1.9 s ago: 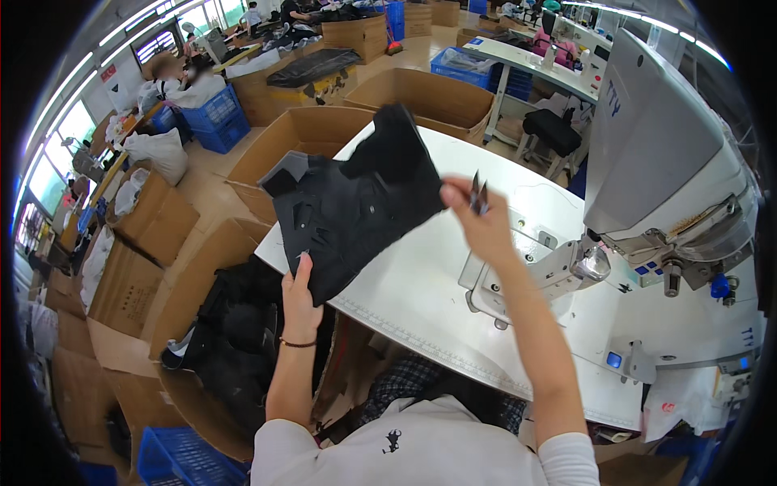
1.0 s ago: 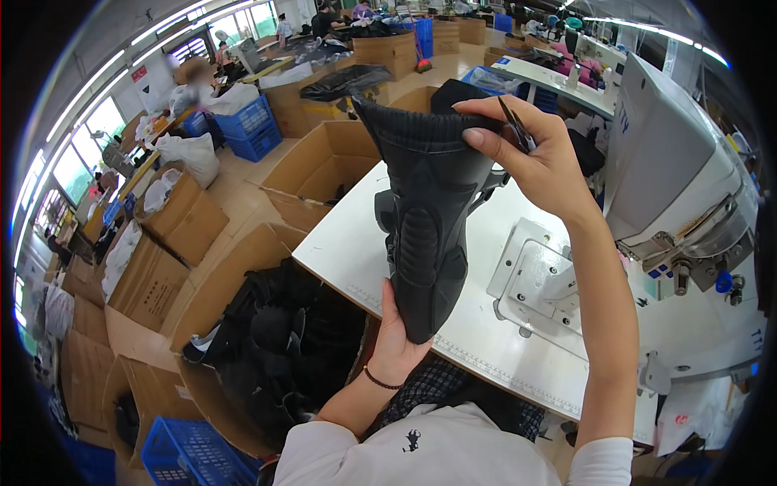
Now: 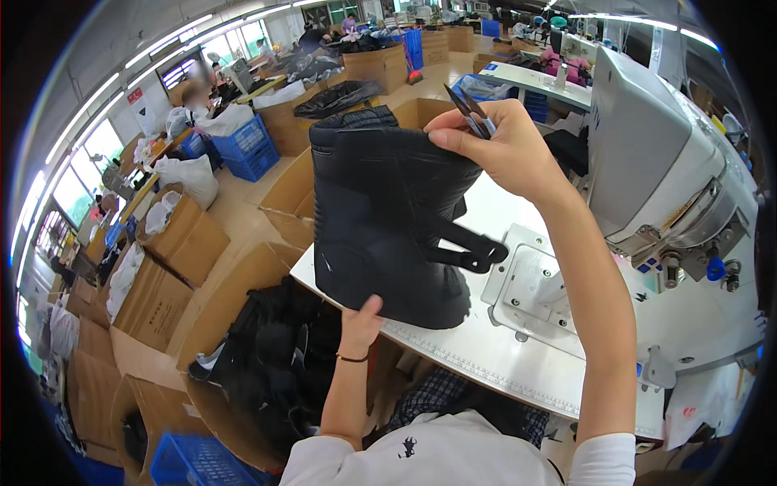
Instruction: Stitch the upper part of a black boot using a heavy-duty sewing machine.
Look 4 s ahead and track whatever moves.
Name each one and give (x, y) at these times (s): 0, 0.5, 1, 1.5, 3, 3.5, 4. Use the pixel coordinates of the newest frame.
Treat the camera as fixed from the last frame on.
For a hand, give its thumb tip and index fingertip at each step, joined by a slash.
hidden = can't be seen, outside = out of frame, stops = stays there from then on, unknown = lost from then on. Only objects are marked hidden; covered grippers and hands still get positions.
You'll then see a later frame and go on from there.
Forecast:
black boot upper: (388, 219) (409, 274) (420, 289) (400, 281) (406, 300) (324, 145) hidden
metal thread snips: (471, 114) (479, 158) (489, 208) (481, 276) (521, 276) (517, 288) (494, 292)
left hand: (378, 297)/(370, 266) (340, 284)/(366, 273) (335, 311)/(352, 283) (380, 277)/(378, 241) (327, 273)/(335, 278) (239, 160)/(235, 166) (302, 398)/(286, 402)
right hand: (446, 135)/(446, 129) (457, 169)/(453, 180) (476, 212)/(484, 229) (464, 273)/(461, 290) (514, 267)/(496, 285) (521, 266)/(505, 287) (474, 289)/(482, 303)

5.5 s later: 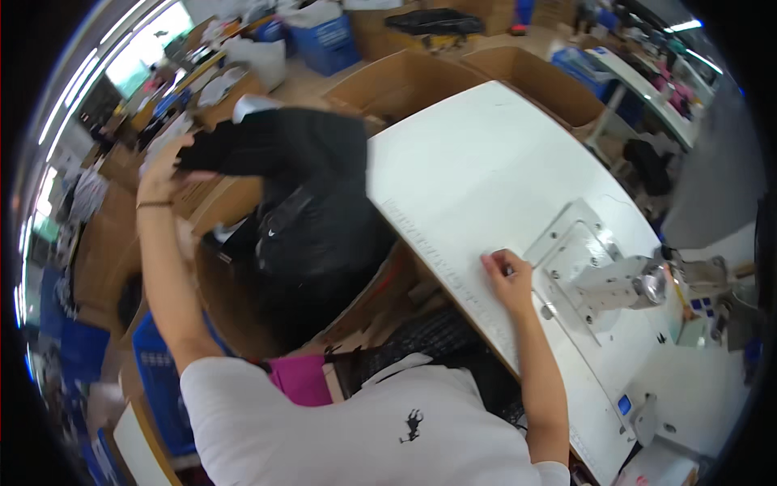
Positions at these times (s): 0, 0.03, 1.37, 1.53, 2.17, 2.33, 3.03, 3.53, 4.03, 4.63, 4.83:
metal thread snips: (506, 269) (506, 269) (513, 272) (508, 269) (513, 278) (514, 280) (381, 273) (376, 167) (386, 175) (513, 361) (605, 405)
black boot upper: (303, 188) (300, 185) (300, 247) (300, 247) (303, 224) (304, 218) (308, 192) (327, 216) hidden hidden hidden
black boot upper: hidden hidden hidden hidden hidden hidden (279, 277) (260, 290) (243, 199) (536, 212) (546, 217)
left hand: (187, 142)/(204, 139) (189, 142)/(205, 141) (260, 189)/(244, 184) (261, 261)/(253, 272) (366, 243)/(357, 227) (377, 252)/(358, 245) (292, 241)/(279, 248) (261, 266)/(257, 263) (228, 169)/(221, 176) (492, 251)/(545, 206) (492, 265)/(514, 215)
right hand: (486, 258)/(492, 263) (485, 258)/(491, 263) (494, 261)/(503, 270) (489, 260)/(497, 268) (496, 267)/(503, 274) (498, 268)/(505, 275) (383, 264)/(375, 237) (349, 181)/(355, 181) (343, 198)/(360, 141) (496, 347)/(513, 322) (593, 379)/(595, 371)

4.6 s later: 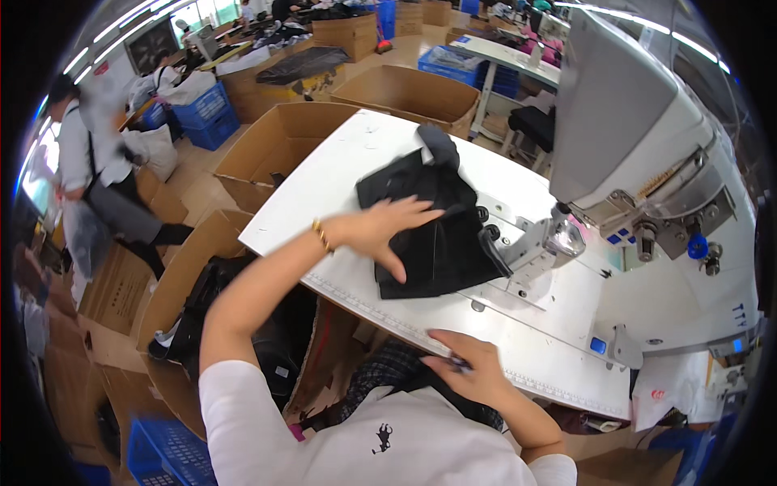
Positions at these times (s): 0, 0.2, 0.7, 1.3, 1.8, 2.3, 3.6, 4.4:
metal thread snips: (459, 363) (571, 359) hidden hidden hidden hidden (586, 273) (596, 274)
black boot upper: (427, 225) (441, 223) (485, 191) (495, 213) (504, 238) (517, 254) (500, 258) (519, 259)
left hand: (400, 275)/(434, 215) (408, 286)/(410, 234) (467, 166)/(493, 156) (483, 176)/(500, 168) (480, 258)/(508, 245) (489, 220)/(509, 205) (451, 157)/(458, 140) (494, 241)/(511, 201)
right hand: (437, 357)/(443, 330) (547, 343)/(546, 336) (615, 216)/(606, 214) (590, 179)/(588, 176) (579, 238)/(581, 226) (573, 257)/(573, 242) (570, 263)/(572, 244) (579, 260)/(579, 252)

